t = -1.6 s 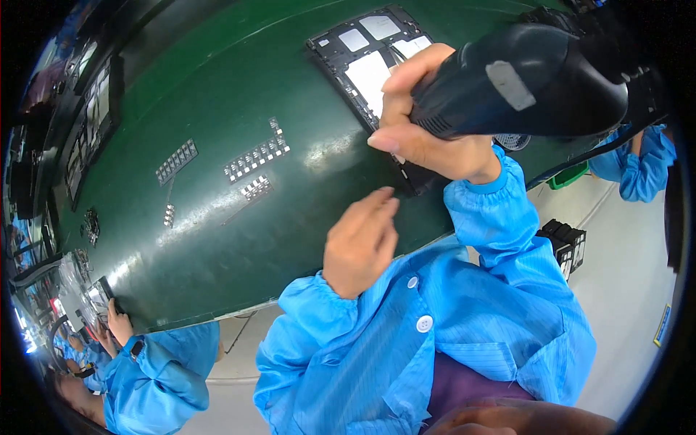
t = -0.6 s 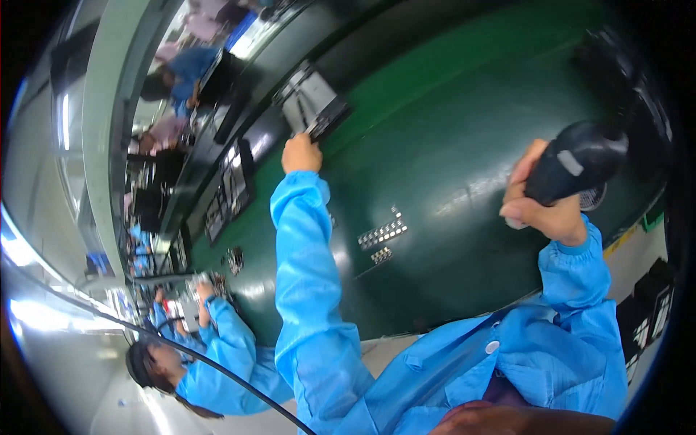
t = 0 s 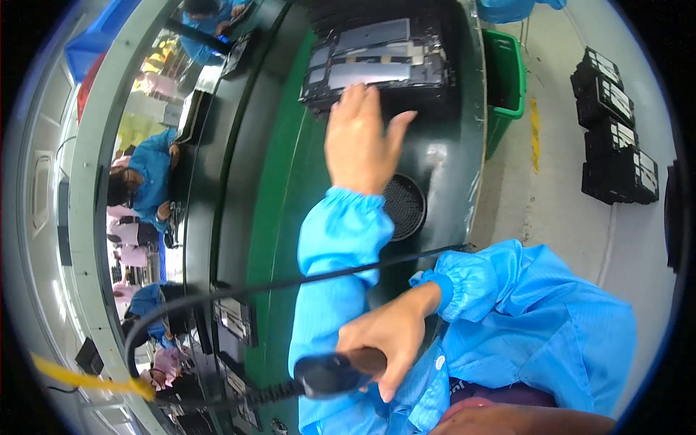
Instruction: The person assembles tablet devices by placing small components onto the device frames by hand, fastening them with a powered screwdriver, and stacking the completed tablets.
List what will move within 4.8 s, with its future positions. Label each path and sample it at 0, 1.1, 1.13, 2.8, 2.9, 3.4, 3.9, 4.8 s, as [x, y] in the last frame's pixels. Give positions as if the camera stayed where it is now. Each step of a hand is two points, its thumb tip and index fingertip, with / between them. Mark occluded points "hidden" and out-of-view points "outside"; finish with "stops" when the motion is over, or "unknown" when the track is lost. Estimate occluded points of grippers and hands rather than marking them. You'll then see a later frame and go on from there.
black powered screwdriver: [339, 372] [364, 163] [359, 155] [365, 163] [339, 204] [313, 298] [305, 302] [323, 308]
black tablet frame with silver panels: [373, 60] [276, 202] [279, 218] [343, 276] stops
left hand: [405, 116]/[368, 91] [276, 240]/[260, 224] [282, 262]/[266, 247] [353, 333]/[350, 330] [362, 328]/[358, 325] [366, 310]/[359, 310] [363, 306]/[354, 307] [326, 331]/[311, 328]
right hand: [391, 403]/[369, 380] [353, 265]/[348, 237] [349, 247]/[348, 220] [342, 195]/[336, 160] [324, 229]/[317, 195] [322, 342]/[299, 328] [323, 347]/[303, 332] [330, 347]/[312, 334]

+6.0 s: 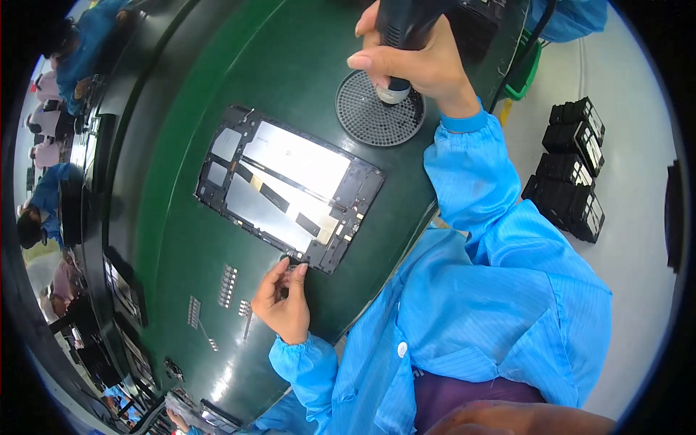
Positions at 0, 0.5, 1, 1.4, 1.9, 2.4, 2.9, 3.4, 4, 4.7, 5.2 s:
black powered screwdriver: [405, 27] [397, 28] [275, 157] [233, 175] [261, 187] [298, 51] [241, 209] [278, 311] [258, 287] [266, 281] [261, 275]
black tablet frame with silver panels: [289, 188] [289, 188] [289, 188] [289, 188] [289, 188] [267, 177] [131, 181] [158, 88] stops
left hand: [301, 267]/[286, 259] [324, 281]/[300, 269] [331, 261]/[315, 246] [312, 267]/[298, 251] [315, 274]/[314, 262] [363, 218]/[346, 195] [155, 207]/[144, 199] [472, 48]/[462, 5] [455, 46]/[446, 8] [413, 35]/[426, 1] [420, 30]/[428, 10]
right hand: [363, 71]/[371, 34] [353, 65]/[362, 35] [252, 254]/[237, 242] [232, 264]/[216, 233] [251, 272]/[228, 256] [262, 133]/[227, 70] [267, 286]/[261, 243] [398, 336]/[344, 334] [382, 321]/[328, 316] [389, 314]/[334, 312] [379, 315]/[327, 307]

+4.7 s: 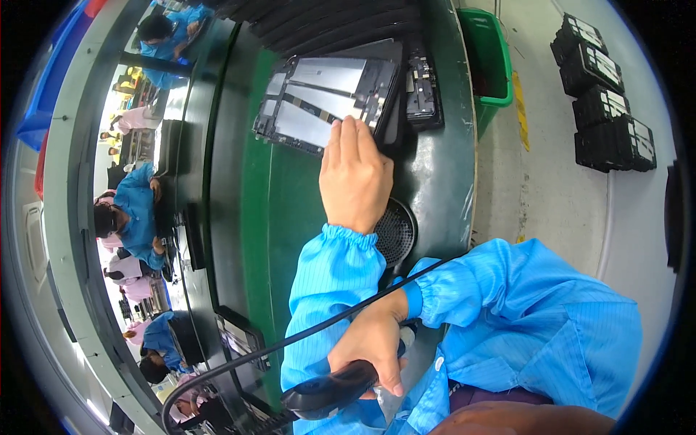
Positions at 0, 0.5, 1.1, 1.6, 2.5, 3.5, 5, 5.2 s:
black powered screwdriver: [332, 389] [328, 387] [315, 372] [327, 221] [341, 207] [306, 358] [311, 356] [297, 336]
black tablet frame with silver panels: [326, 103] [326, 95] [221, 256] [349, 320] [339, 304] stops
strip of small metal components: [332, 376] [332, 376] [332, 376] [332, 376] [332, 376] [332, 376] [338, 364] [345, 367]
left hand: [372, 153]/[358, 119] [371, 153]/[364, 127] [232, 291]/[213, 278] [402, 361]/[387, 359] [378, 343]/[373, 338] [364, 329]/[362, 329] [344, 379]/[331, 379] [343, 382]/[335, 381]
right hand: [409, 393]/[377, 396] [402, 394]/[373, 393] [383, 398]/[346, 395] [312, 259]/[302, 223] [335, 256]/[321, 233] [319, 375]/[295, 353] [324, 377]/[301, 371] [305, 352]/[273, 324]

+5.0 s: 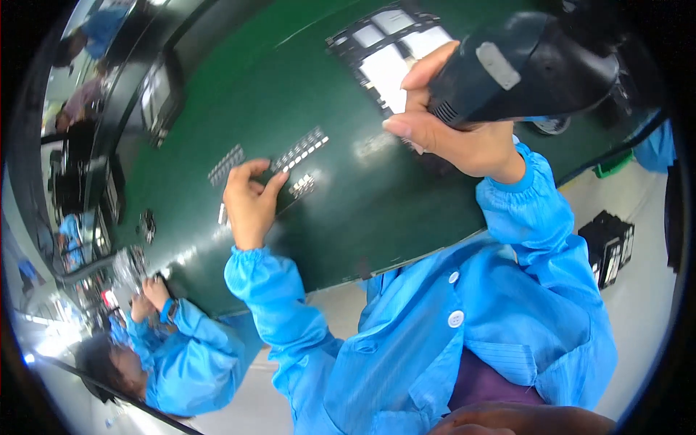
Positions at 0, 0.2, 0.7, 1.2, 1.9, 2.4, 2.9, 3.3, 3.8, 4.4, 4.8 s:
black powered screwdriver: [517, 74] [600, 65] [606, 79] [584, 37] [577, 31] [590, 44] [518, 27] [469, 24] [498, 33] [505, 36] [571, 30]
black tablet frame with silver panels: [400, 76] [400, 76] [400, 76] [400, 76] [400, 76] [400, 76] [400, 76] [400, 76] [400, 76] [400, 76] [404, 27]
strip of small metal components: [300, 150] [299, 162] [301, 160] [299, 159] [320, 145] stops
left hand: [281, 177]/[263, 164] [275, 178]/[264, 170] [282, 177]/[272, 174] [279, 178]/[268, 178] [354, 156]/[349, 154] [374, 143]/[372, 140] [373, 126]/[369, 116] [367, 125]/[372, 112] [365, 127]/[375, 118] [397, 149]/[399, 125] [435, 107]/[424, 81]
right hand: [394, 123]/[402, 71] [553, 68]/[558, 16] [580, 69]/[589, 54] [557, 27]/[561, 22] [551, 23]/[556, 21] [559, 25]/[568, 19] [456, 74]/[488, 45] [412, 82]/[423, 49] [389, 97]/[398, 56] [404, 78]/[421, 40] [580, 57]/outside

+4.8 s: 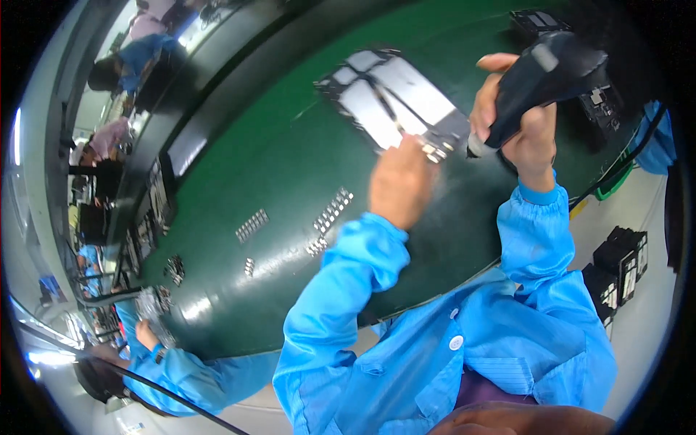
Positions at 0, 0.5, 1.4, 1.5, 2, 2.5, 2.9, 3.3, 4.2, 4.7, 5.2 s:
black powered screwdriver: [533, 85] [415, 165] [461, 205] [447, 194] [589, 85] [569, 82] [561, 79] [557, 80] [527, 150] [486, 155] [491, 152]
black tablet frame with silver panels: [394, 105] [205, 135] stops
black tablet frame with silver panels: [590, 89] [590, 89] [579, 31] [521, 17] [398, 173] [417, 180] [426, 166] [413, 165] stops
left hand: [432, 170]/[420, 147] [346, 83]/[337, 68] [544, 33]/[566, 16] [474, 28]/[497, 0] [378, 255]/[395, 223] [422, 268]/[437, 242] [433, 245]/[446, 230] [359, 222]/[356, 210] [408, 214]/[401, 208] [409, 213]/[404, 207] [414, 219]/[407, 206]
right hand: [536, 117]/[477, 56] [445, 193]/[424, 201] [514, 282]/[461, 266] [493, 301]/[452, 264] [555, 110]/[552, 83] [541, 76]/[549, 66] [530, 75]/[538, 69] [527, 77]/[536, 73] [426, 208]/[442, 158] [394, 222]/[403, 173] [405, 220]/[422, 169]

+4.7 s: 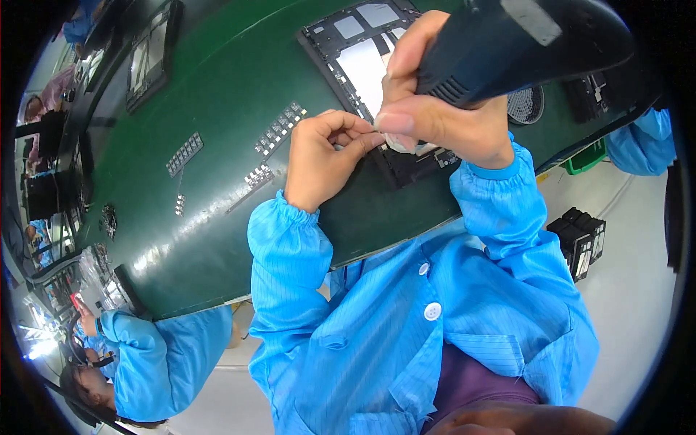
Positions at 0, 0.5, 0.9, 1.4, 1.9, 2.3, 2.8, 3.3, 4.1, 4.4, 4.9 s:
black powered screwdriver: [511, 52] [519, 50] [541, 54] [516, 51] [480, 44] [505, 103] [446, 99] [427, 51] [567, 32] [563, 34] [589, 47]
left hand: [375, 137]/[369, 130] [380, 145]/[373, 129] [381, 141]/[377, 130] [376, 139]/[361, 130] [380, 136]/[360, 128] [326, 148]/[314, 134] [281, 144]/[265, 136] [261, 161]/[249, 155] [234, 138]/[225, 139] [310, 78]/[306, 74] [342, 50]/[338, 48]
right hand: [374, 121]/[395, 57] [391, 118]/[420, 59] [414, 117]/[450, 51] [417, 86]/[428, 47] [366, 128]/[383, 78] [363, 156]/[376, 115] [372, 148]/[376, 82] [368, 138]/[363, 73] [535, 13]/[543, 13] [535, 14]/[544, 15] [561, 21]/[576, 18]

